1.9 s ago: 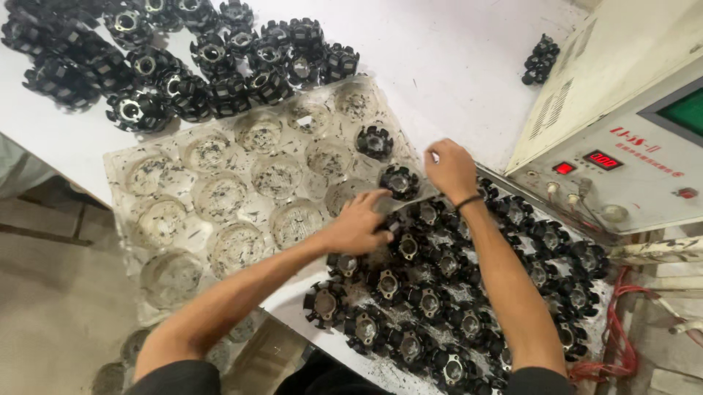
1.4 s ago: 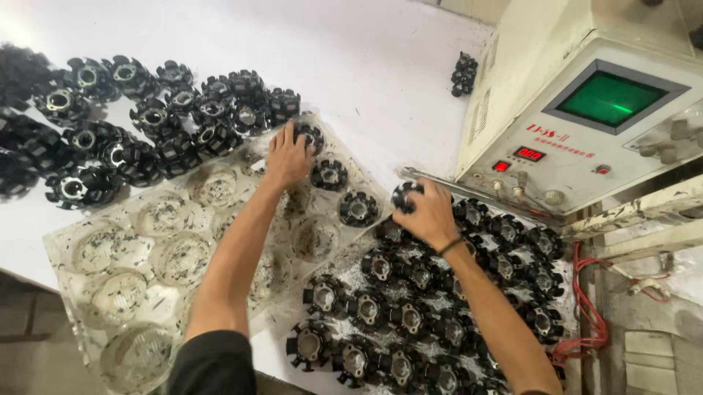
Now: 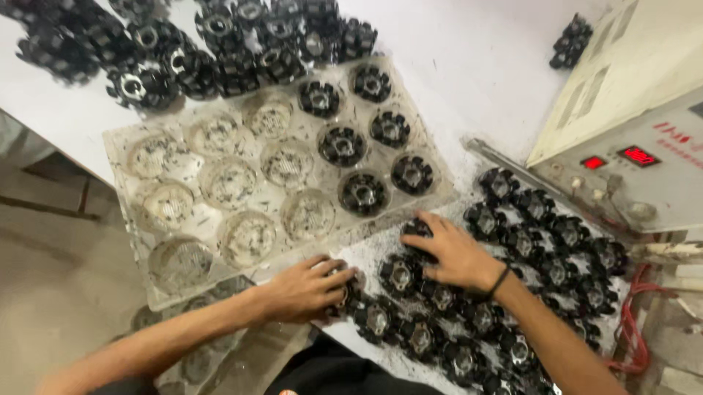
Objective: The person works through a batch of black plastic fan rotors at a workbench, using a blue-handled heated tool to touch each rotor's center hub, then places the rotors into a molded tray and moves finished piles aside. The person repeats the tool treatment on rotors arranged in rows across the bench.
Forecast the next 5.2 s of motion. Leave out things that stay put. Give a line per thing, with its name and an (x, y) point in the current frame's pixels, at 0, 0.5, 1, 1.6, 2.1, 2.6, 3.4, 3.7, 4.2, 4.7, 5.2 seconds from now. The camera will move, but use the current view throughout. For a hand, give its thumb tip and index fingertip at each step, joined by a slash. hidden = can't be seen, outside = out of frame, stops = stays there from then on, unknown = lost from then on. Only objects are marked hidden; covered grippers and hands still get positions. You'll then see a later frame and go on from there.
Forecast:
clear molded plastic tray: (280, 176) (280, 176) (303, 218) (325, 213) (353, 181) (363, 171) stops
black rotor: (343, 292) (271, 116) (281, 139) (300, 156) (325, 122) (326, 129) stops
black rotor: (401, 274) (399, 277) (324, 210) (360, 213) stops
black rotor: (417, 235) (415, 212) (413, 190) stops
black rotor: hidden hidden (392, 346) (392, 346) (392, 346) (405, 309) (295, 170) stops
black rotor: hidden hidden hidden hidden hidden (502, 178) (397, 228) (384, 240) stops
black rotor: hidden hidden hidden hidden hidden hidden hidden (416, 335) (400, 308) (251, 220) (251, 220)
black rotor: hidden hidden hidden hidden hidden hidden hidden hidden (468, 263) (359, 292) (297, 252)
left hand: (329, 325)/(340, 294) (292, 137)/(275, 121) (309, 153)/(280, 136) (330, 192)/(301, 158) (367, 148)/(328, 117) (399, 327)/(409, 303) (308, 180)/(290, 166) (386, 341)/(402, 323) (385, 334)/(390, 311) (207, 236)/(197, 226) (267, 262)/(262, 258)
right hand: (427, 268)/(405, 236) (398, 296)/(382, 263) (313, 230)/(312, 180) (449, 187)/(468, 171) (469, 147)/(485, 134) (479, 192)/(500, 188) (392, 246)/(408, 225) (348, 239)/(352, 209) (465, 297)/(444, 262) (367, 317)/(344, 281) (294, 285)/(283, 247)

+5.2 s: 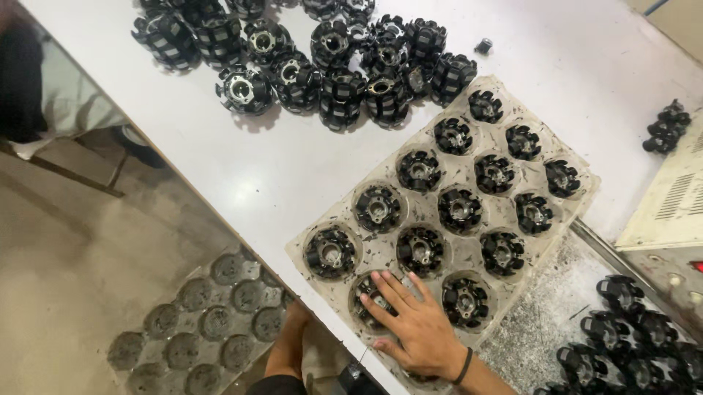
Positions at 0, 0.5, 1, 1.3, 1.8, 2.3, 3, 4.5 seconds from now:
clear molded plastic tray: (214, 324) (207, 332) (190, 247) (465, 283) (439, 242) (473, 232) stops
black rotor: hidden (636, 310) (632, 313) (611, 332) (634, 190) (593, 172) (583, 181) (583, 181)
black rotor: hidden hidden hidden hidden hidden (564, 143) (543, 144) (543, 144)
black rotor: hidden hidden hidden hidden hidden hidden (560, 369) (505, 105)
black rotor: hidden hidden hidden hidden hidden hidden (685, 356) (556, 221)
left hand: (312, 289)/(305, 284) (240, 303)/(237, 305) outside/(165, 392) outside/(685, 238) (569, 170)/(556, 140) (593, 142)/(600, 113) (545, 391)/(576, 382) (532, 145)/(513, 126)
right hand: (373, 341)/(366, 293) (521, 289)/(528, 282) (603, 312)/(628, 313) (573, 337)/(602, 337) (595, 207)/(622, 208) (562, 176)/(580, 146) (660, 351)/(686, 363) (500, 195)/(524, 175)

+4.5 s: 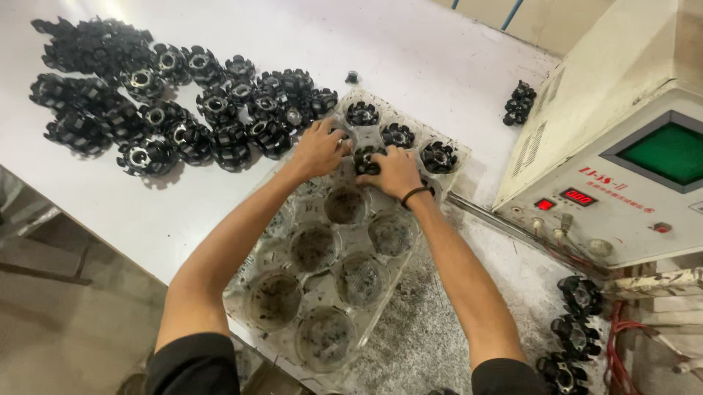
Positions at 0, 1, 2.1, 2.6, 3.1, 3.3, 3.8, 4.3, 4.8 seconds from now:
clear molded plastic tray: (343, 219) (343, 219) (343, 219) (343, 219) (343, 219) (343, 219) (343, 219) (343, 219) (354, 199)
black rotor: hidden outside (320, 171) (304, 180) stops
black rotor: hidden hidden (518, 317) (390, 233) stops
black rotor: hidden hidden hidden hidden hidden outside outside (319, 339) (445, 121)
left hand: (357, 141)/(348, 130) outside (341, 195)/(323, 177) (285, 233)/(266, 217) (384, 335)/(389, 280) outside (376, 311)/(372, 288) (233, 322)/(214, 305) (302, 271)/(270, 288)
right hand: (357, 185)/(376, 166) outside (485, 339)/(506, 312) (354, 304)/(374, 274) (468, 348)/(476, 319) outside/(539, 390) outside (309, 375)/(286, 317) (413, 246)/(425, 226)

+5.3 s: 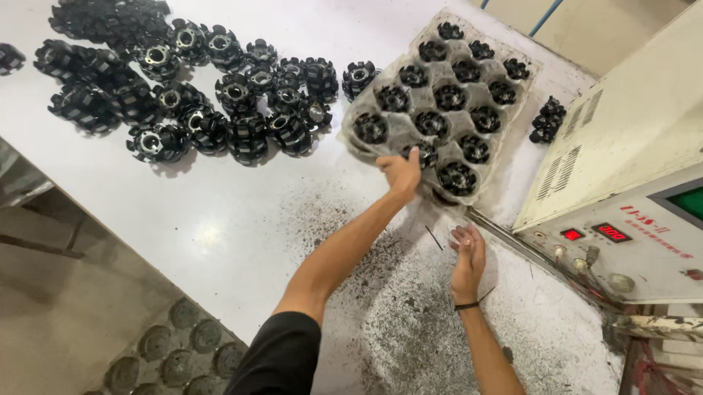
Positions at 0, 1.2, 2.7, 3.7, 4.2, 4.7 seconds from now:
clear molded plastic tray: (448, 118) (462, 84) stops
clear molded plastic tray: (448, 101) (458, 116) stops
black rotor: (421, 155) (439, 119) stops
left hand: (421, 136)/(381, 153) (319, 40)/(290, 26) (273, 124)/(252, 87) (225, 38)/(191, 35) (237, 102)/(216, 83) (108, 44)/(67, 29)
right hand: (466, 233)/(469, 218) (415, 255)/(448, 232) (295, 342)/(286, 314) (276, 306)/(271, 301) (272, 341)/(268, 304) (276, 335)/(268, 319)

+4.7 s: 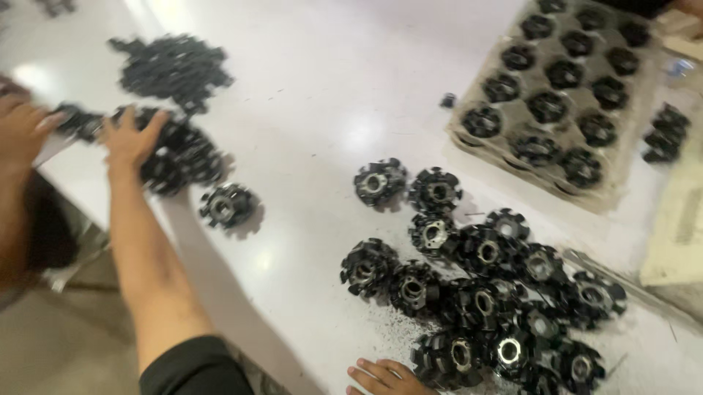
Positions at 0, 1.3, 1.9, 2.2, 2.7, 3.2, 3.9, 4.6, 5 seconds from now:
left hand: (178, 108)/(139, 95) outside outside outside outside outside outside outside outside
right hand: outside/(351, 385) outside outside outside outside outside outside outside outside

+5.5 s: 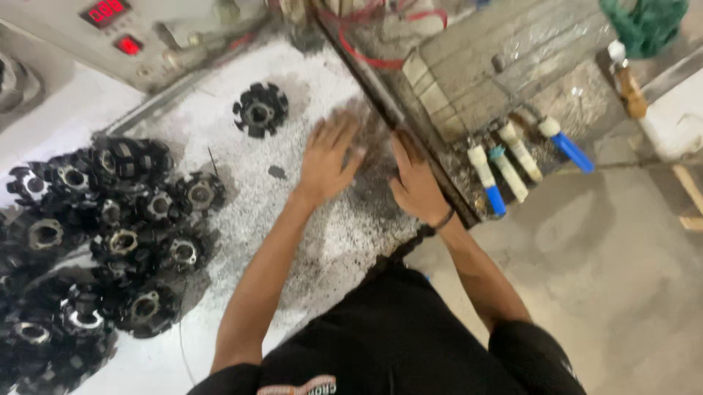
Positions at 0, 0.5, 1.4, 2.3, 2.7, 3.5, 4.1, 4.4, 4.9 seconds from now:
black rotor: (260, 110) (260, 110) (260, 110) (260, 110) (256, 99) (265, 62) (268, 47) stops
black rotor: hidden hidden hidden hidden hidden (311, 112) (299, 91) stops
black rotor: (119, 162) (119, 162) (119, 162) (119, 162) (119, 162) (119, 162) (119, 162) (126, 147) (332, 145)
left hand: (368, 149)/(364, 125) (370, 186)/(366, 150) (349, 204)/(358, 190) outside outside (285, 85)/(273, 53) (242, 76)/(217, 36) (147, 128)/(114, 136) (313, 142)/(313, 116)
right hand: (390, 180)/(388, 138) (410, 204)/(408, 160) (412, 192)/(408, 174) (303, 109)/(297, 82) (274, 121)/(266, 90) (313, 141)/(324, 121) (313, 131)/(315, 100) (311, 123)/(311, 95) (350, 153)/(331, 129)

